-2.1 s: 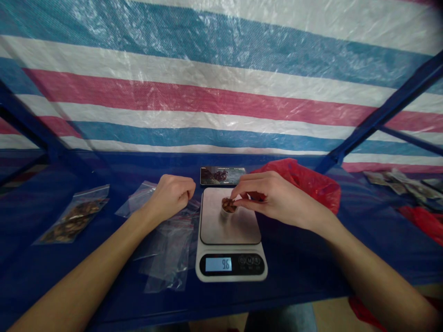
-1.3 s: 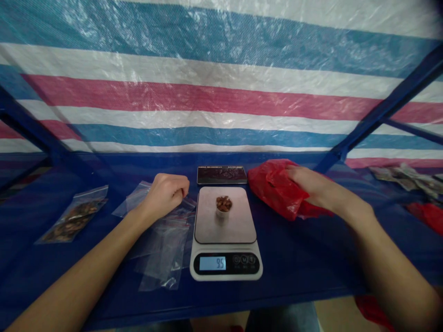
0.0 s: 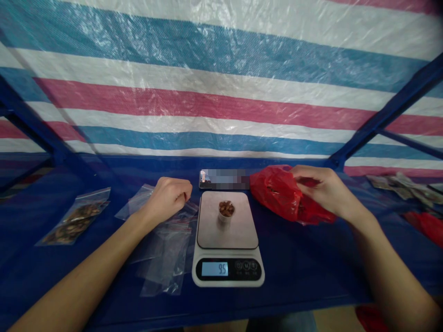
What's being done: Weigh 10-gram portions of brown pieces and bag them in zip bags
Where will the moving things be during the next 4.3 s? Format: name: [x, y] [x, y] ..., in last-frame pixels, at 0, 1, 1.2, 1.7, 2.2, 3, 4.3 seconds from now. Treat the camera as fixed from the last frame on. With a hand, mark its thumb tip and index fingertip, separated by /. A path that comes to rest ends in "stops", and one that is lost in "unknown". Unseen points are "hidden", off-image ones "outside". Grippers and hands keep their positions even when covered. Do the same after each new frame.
small brown piece: hidden hidden hidden [212, 201] [212, 201] [213, 195] [229, 198]
small brown piece: hidden hidden hidden hidden [243, 209] [243, 201] [234, 198]
left hand: [179, 195]/[185, 204] [179, 196]/[185, 205] [179, 196]/[185, 205] [179, 196]/[184, 205] [180, 194]/[185, 203] [214, 195]/[217, 196] [224, 199]/[230, 200]
right hand: [287, 182]/[286, 185] [223, 210]/[222, 215] [223, 212]/[221, 215] [225, 207]/[221, 212] [234, 198]/[227, 202] [243, 200]/[241, 205] [237, 196]/[237, 199]

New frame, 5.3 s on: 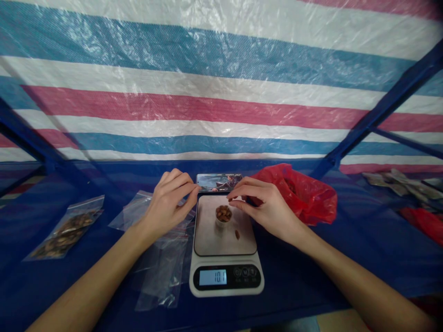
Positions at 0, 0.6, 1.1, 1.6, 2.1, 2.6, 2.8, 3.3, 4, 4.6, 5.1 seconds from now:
small clear zip bag: hidden hidden hidden hidden hidden hidden hidden hidden hidden [172, 204] [172, 190]
small brown piece: [237, 234] [237, 234] [237, 234] [239, 237] [237, 224] [225, 209] [225, 207] hidden hidden hidden hidden
left hand: [198, 190]/[201, 194] [198, 191]/[199, 198] [198, 191]/[197, 199] [199, 192]/[198, 200] [199, 193]/[197, 201] [200, 193]/[197, 203] [200, 194]/[198, 203] [200, 194]/[197, 204] [178, 192]/[176, 198] [178, 208]/[180, 187] [169, 178]/[166, 182]
right hand: [231, 202]/[227, 202] [228, 214]/[222, 208] [230, 212]/[229, 206] [241, 245]/[234, 245] [239, 225]/[238, 229] [229, 209]/[224, 212] [229, 209]/[223, 210] [230, 209]/[223, 206] [240, 188]/[233, 181] [249, 182]/[237, 182] [262, 177]/[248, 178]

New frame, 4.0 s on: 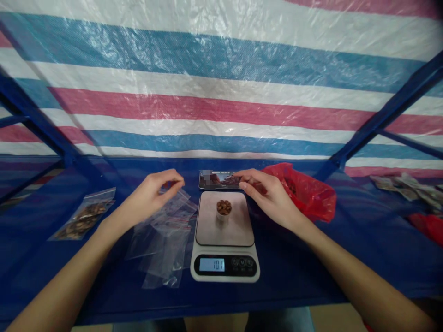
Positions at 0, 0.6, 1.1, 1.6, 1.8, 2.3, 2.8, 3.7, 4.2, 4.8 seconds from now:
small clear zip bag: hidden [176, 198] [177, 184] [220, 129] [216, 124] [213, 152] [221, 155] [223, 143] [224, 142] [227, 140]
left hand: [183, 186]/[181, 192] [182, 202]/[185, 183] [175, 173]/[171, 177] [222, 123]/[218, 128] [221, 118]/[216, 123] [217, 149]/[220, 156] [227, 151]/[224, 159] [222, 144]/[217, 154] [228, 143]/[222, 152] [234, 133]/[224, 144]
right hand: [240, 184]/[234, 177] [249, 179]/[238, 179] [261, 174]/[248, 175] [215, 134]/[214, 145] [210, 113]/[209, 132] [212, 141]/[213, 156] [218, 143]/[218, 159] [226, 139]/[226, 149] [223, 135]/[224, 145] [222, 130]/[225, 142]

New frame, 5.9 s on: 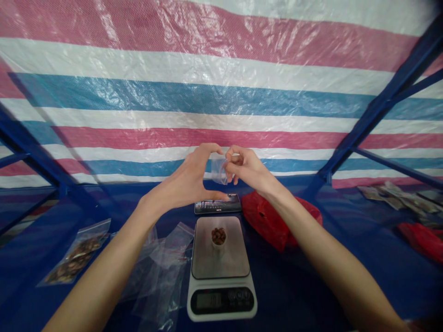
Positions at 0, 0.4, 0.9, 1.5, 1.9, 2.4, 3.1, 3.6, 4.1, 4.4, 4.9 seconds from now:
small clear plastic cup: [218, 239] [218, 239] [218, 239] [218, 239] [218, 239] [218, 239] [218, 239] [216, 238] [203, 228] [195, 215] [182, 207]
small clear zip bag: [219, 170] [215, 164] [206, 164] [207, 178] [212, 199] [191, 195] [195, 223] [196, 224] [197, 226] [191, 220] [182, 218]
left hand: [228, 193]/[229, 155] [212, 163]/[219, 156] [213, 166]/[218, 160] [213, 177]/[215, 177] [210, 182]/[220, 181] [196, 190]/[198, 194] [199, 220]/[200, 220] [199, 221]/[197, 222] [194, 221]/[200, 218] [191, 217]/[193, 213] [189, 206]/[182, 197]
right hand: [224, 169]/[226, 163] [220, 156]/[225, 156] [220, 169]/[204, 169] [222, 186]/[201, 191] [216, 194]/[213, 200] [245, 203]/[223, 197] [220, 253]/[219, 227] [215, 246]/[215, 231] [205, 235]/[204, 227] [192, 223]/[199, 218] [177, 202]/[170, 212]

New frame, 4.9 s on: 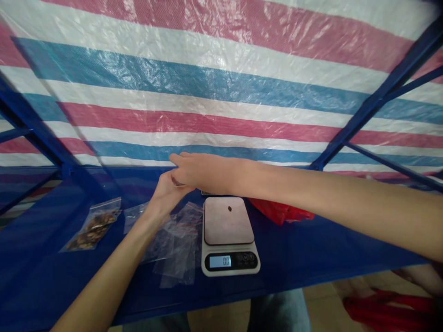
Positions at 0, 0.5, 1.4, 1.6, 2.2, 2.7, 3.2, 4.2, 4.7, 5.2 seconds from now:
small clear plastic cup: [198, 183] [186, 171] [266, 222] stops
small clear zip bag: [194, 195] [185, 191] [185, 191] [188, 188] [225, 145] [228, 153] [221, 147] [229, 145] [227, 146] [210, 187]
left hand: [203, 184]/[194, 176] [206, 183]/[198, 181] [195, 171]/[188, 172] [192, 168]/[187, 161] [237, 110]/[219, 113] [230, 134]/[221, 140] [222, 124]/[218, 134] [227, 127]/[226, 135] [225, 127]/[224, 136] [211, 181]/[208, 184]
right hand: [193, 179]/[188, 187] [196, 171]/[179, 173] [265, 230]/[267, 233] [272, 225]/[265, 221] [232, 126]/[234, 137] [232, 133]/[235, 141] [231, 133]/[235, 141] [237, 129]/[240, 136] [240, 124]/[241, 141] [232, 210]/[230, 197]

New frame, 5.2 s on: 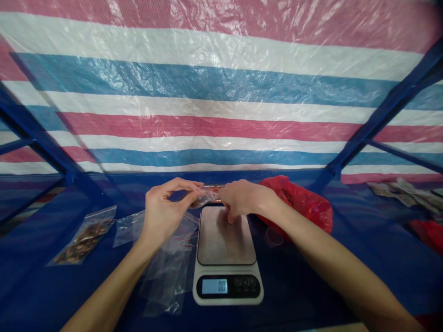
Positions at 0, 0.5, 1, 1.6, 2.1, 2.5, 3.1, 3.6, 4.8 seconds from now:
small clear zip bag: [201, 196] [200, 206] [200, 205] [202, 205] [206, 195] [198, 196] [197, 196] [197, 206] [205, 206]
small brown piece: [228, 214] [223, 193] [210, 193] hidden hidden hidden hidden hidden hidden
left hand: [203, 190]/[200, 193] [204, 198]/[200, 201] [204, 194]/[199, 195] [198, 187]/[199, 189] [189, 182]/[193, 188] [185, 184]/[187, 189] [184, 182]/[187, 190] [192, 190]/[194, 193] [195, 191]/[198, 195]
right hand: [230, 221]/[227, 208] [228, 201]/[230, 201] [215, 198]/[211, 199] [213, 194]/[215, 198] [212, 181]/[208, 179] [203, 185]/[208, 187] [205, 188]/[212, 191] [197, 198]/[204, 202] [205, 201]/[215, 203]

